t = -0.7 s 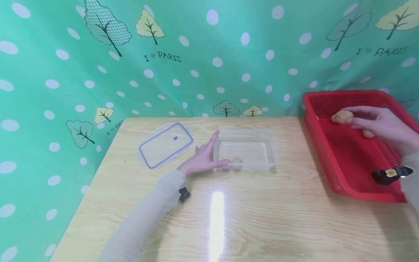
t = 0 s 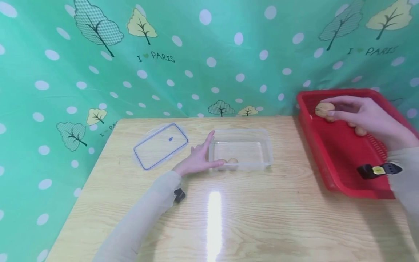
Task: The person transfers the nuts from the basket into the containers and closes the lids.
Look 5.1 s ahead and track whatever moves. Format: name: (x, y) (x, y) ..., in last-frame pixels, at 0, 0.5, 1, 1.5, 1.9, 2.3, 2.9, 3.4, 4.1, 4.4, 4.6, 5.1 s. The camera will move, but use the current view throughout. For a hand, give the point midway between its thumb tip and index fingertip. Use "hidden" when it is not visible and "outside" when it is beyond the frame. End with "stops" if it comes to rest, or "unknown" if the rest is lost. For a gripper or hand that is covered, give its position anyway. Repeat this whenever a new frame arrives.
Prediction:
brown walnut: (325, 110) (308, 110) (293, 113) (276, 122) (262, 135) (251, 143) (239, 151) (240, 157) (240, 160) stops
right hand: (326, 109) (310, 108) (293, 110) (276, 120) (260, 133) (250, 144) (239, 151) (239, 156) (239, 160) (239, 156) (240, 153) (243, 150)

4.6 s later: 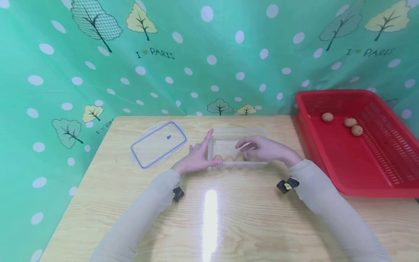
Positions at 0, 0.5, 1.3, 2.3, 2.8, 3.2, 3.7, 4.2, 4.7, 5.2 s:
right hand: (239, 152) (242, 149) (257, 140) (296, 124) (310, 115) (321, 113) (327, 117) (331, 119) (347, 120) (363, 121)

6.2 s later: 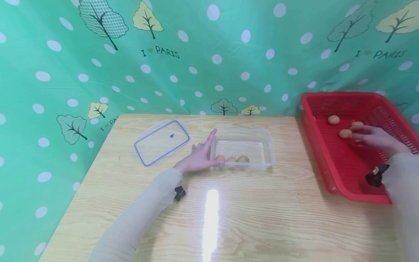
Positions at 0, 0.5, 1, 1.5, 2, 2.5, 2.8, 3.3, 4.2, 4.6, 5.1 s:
brown walnut: (346, 134) (344, 136) (343, 138) (343, 130) (342, 124) (339, 123) (333, 121) (310, 126) (265, 138) (253, 146) (251, 153)

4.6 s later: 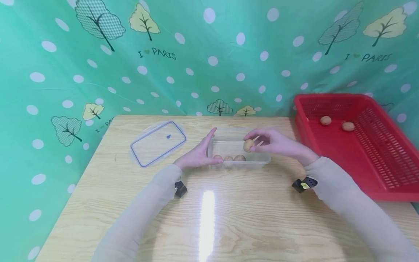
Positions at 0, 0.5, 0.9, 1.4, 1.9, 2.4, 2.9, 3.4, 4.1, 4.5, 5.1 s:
brown walnut: (249, 146) (247, 152) (246, 155) (236, 153) (232, 153) stops
right hand: (247, 146) (244, 153) (243, 155) (233, 154) (228, 146) (234, 142) (238, 140) (249, 138) (273, 130) (286, 123) (311, 113)

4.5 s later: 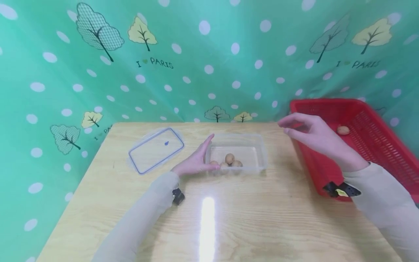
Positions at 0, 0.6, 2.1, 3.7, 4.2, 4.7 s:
brown walnut: (343, 130) (343, 130) (343, 130) (335, 135) (332, 134) (329, 134)
right hand: (280, 128) (304, 118) (337, 122) (337, 134) unknown

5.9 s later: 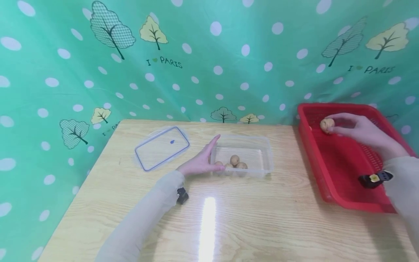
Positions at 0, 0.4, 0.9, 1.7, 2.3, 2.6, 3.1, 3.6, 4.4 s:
brown walnut: (327, 125) (312, 126) (300, 128) (277, 135) (252, 144) (240, 151) (229, 155) (223, 158) (223, 159)
right hand: (329, 126) (314, 127) (301, 127) (277, 135) (251, 145) (238, 153) (225, 156) (225, 156) (236, 150)

